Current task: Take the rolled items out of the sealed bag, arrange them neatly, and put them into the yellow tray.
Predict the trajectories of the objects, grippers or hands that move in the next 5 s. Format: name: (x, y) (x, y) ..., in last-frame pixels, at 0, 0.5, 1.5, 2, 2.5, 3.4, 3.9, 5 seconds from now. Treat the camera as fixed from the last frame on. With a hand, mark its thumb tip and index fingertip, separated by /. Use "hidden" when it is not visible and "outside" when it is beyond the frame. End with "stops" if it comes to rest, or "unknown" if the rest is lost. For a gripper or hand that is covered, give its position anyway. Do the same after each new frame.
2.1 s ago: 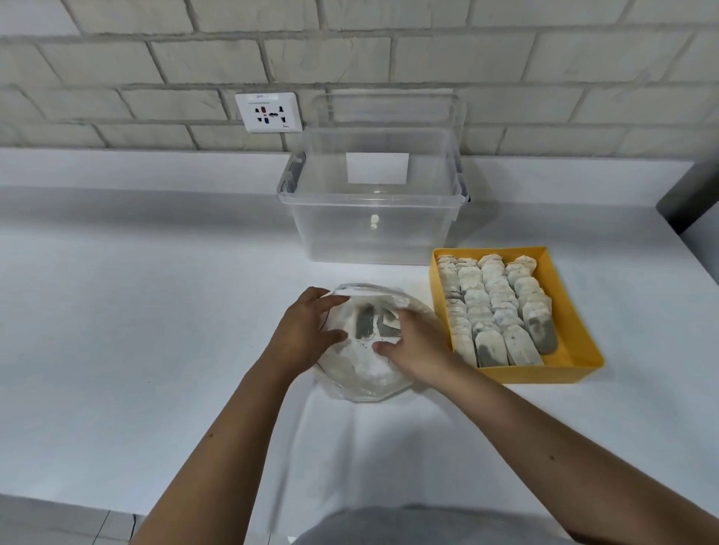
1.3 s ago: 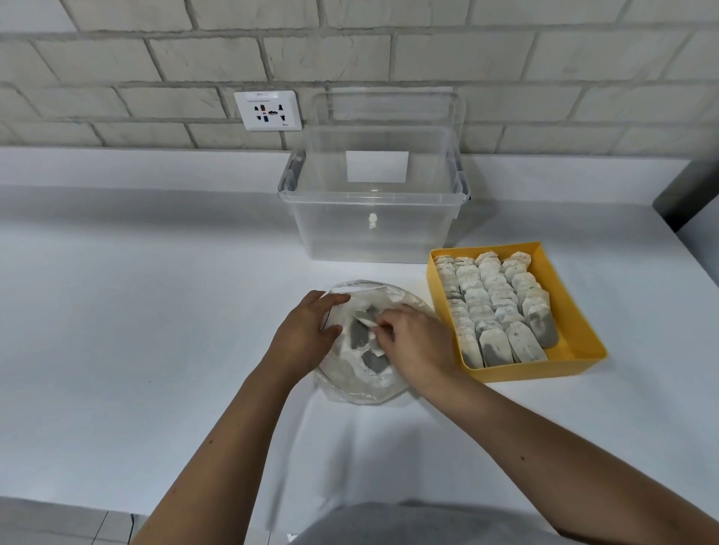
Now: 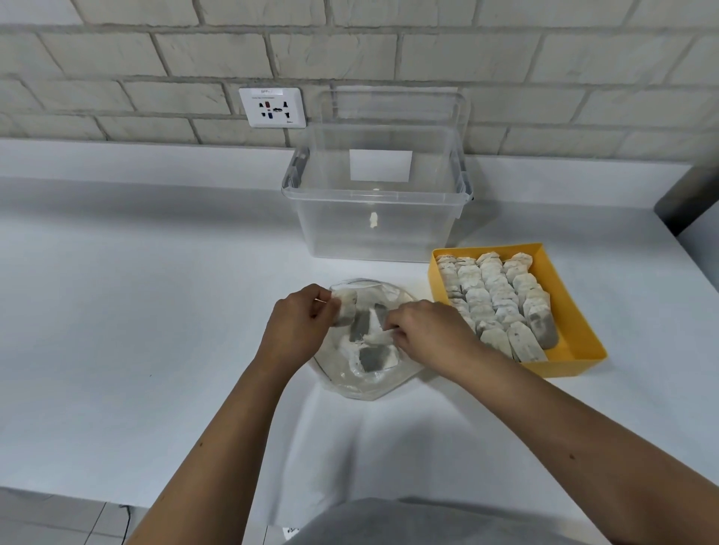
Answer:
bunch of white tea bags: (344, 307) (369, 315) (355, 313) (353, 316) (336, 297) (373, 335) (348, 318) (374, 304)
white tea bag: hidden hidden hidden hidden hidden hidden (392, 308) (421, 309)
left hand: (334, 298)/(334, 308) (359, 305)/(365, 308) (347, 303)/(351, 312) (348, 293)/(346, 304) (327, 283)/(332, 290) (368, 311)/(375, 318) (339, 307)/(339, 304) (372, 295)/(374, 293)
right hand: (398, 330)/(386, 329) (376, 308)/(378, 284) (370, 329)/(378, 324) (368, 311)/(373, 307) (362, 338)/(360, 334) (383, 307)/(384, 309) (410, 318)/(393, 307) (431, 301)/(429, 309)

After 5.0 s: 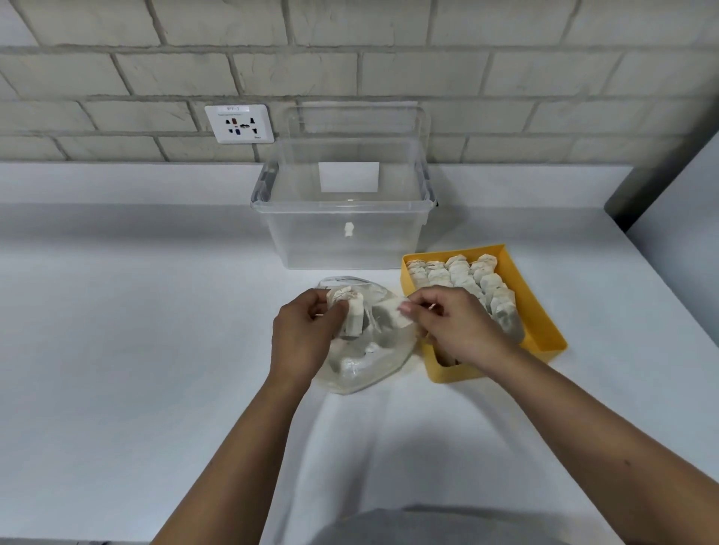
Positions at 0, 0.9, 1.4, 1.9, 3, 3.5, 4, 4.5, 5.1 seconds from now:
bunch of white tea bags: (348, 311) (499, 295) (517, 316) (475, 304) (503, 312) (514, 312) (489, 312) (489, 311) (510, 315)
white tea bag: (393, 314) (534, 286) (546, 323) (555, 330) hidden hidden hidden hidden hidden
white tea bag: hidden hidden hidden hidden hidden hidden (571, 320) (536, 338) (542, 341)
left hand: (345, 303)/(347, 300) (498, 289)/(502, 285) (526, 301)/(502, 310) (470, 290)/(468, 298) (499, 299)/(494, 301) (504, 288)/(509, 296) (483, 293)/(477, 302) (484, 292)/(478, 300) (502, 303)/(495, 301)
right hand: (402, 305)/(402, 313) (542, 289)/(532, 284) (530, 295)/(520, 289) (554, 317)/(550, 313) (514, 297)/(512, 289) (518, 296)/(527, 293) (550, 316)/(557, 313) (521, 333)/(535, 327) (513, 294)/(516, 284)

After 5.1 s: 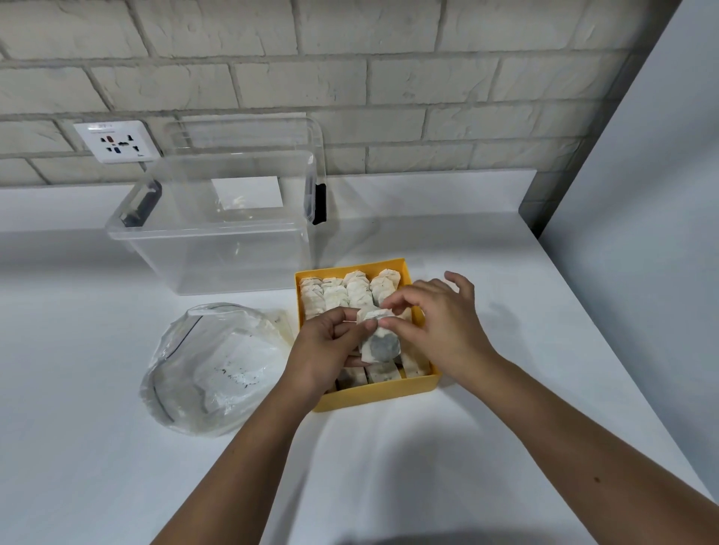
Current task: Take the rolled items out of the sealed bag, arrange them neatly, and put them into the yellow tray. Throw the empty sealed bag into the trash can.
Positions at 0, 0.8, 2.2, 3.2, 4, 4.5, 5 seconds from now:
yellow tray: (366, 334) (366, 334) (366, 334) (366, 334) (371, 333) (393, 307) (392, 253)
bunch of white tea bags: (380, 337) (356, 330) (333, 330) (338, 373) (363, 351) stops
white tea bag: hidden (412, 361) hidden hidden (421, 251) stops
left hand: (373, 323)/(370, 321) (357, 324)/(351, 315) (334, 308)/(326, 319) (310, 333)/(309, 321) (299, 339)/(318, 318) (330, 308)/(345, 293) (338, 248)/(345, 243)
right hand: (377, 315)/(383, 304) (410, 354)/(418, 344) (373, 345)/(379, 341) (345, 355)/(356, 356) (441, 327)/(428, 315) (460, 300)/(448, 292) (447, 246)/(440, 243)

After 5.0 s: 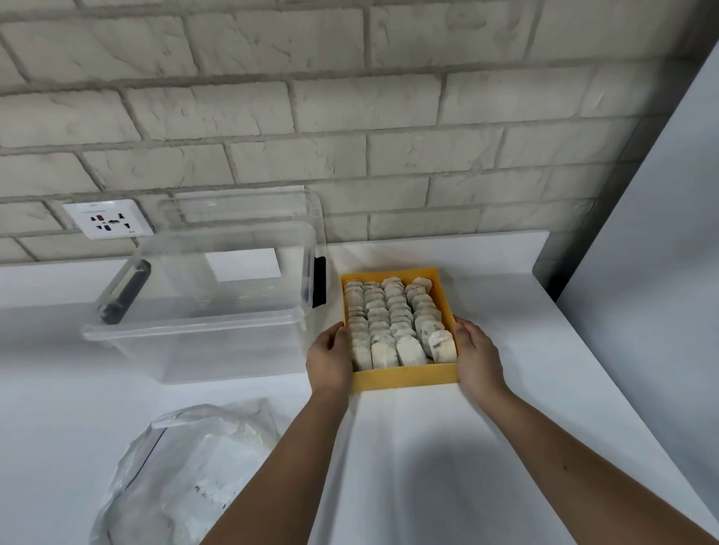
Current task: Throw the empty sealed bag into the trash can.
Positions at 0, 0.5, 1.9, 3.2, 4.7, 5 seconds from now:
clear plastic zip bag: (189, 481) (189, 481) (217, 470) (214, 531) outside outside
yellow tray: (399, 329) (393, 308) (393, 312) (393, 312) hidden hidden
left hand: (340, 330)/(348, 321) (336, 309)/(342, 307) (133, 524)/(139, 499) outside outside outside
right hand: (460, 323)/(452, 317) (452, 303)/(443, 299) (236, 448)/(264, 415) (268, 495)/(287, 529) outside outside

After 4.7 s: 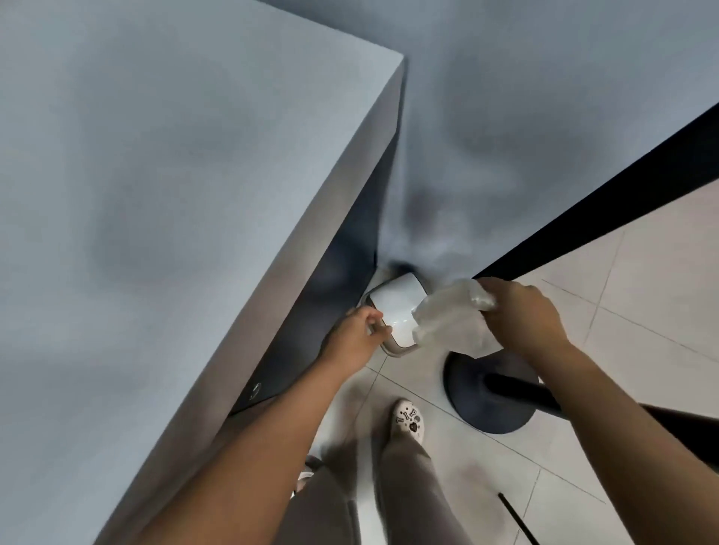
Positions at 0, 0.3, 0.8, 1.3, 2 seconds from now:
clear plastic zip bag: (455, 318) (435, 333) (427, 337) (415, 330) (406, 324)
left hand: (389, 329)/(382, 320) (387, 316)/(366, 297) (401, 304)/(380, 277) stops
right hand: (493, 306)/(470, 285) (467, 333)/(452, 309) (451, 344)/(445, 322) (436, 328)/(431, 329) (413, 329)/(424, 312)

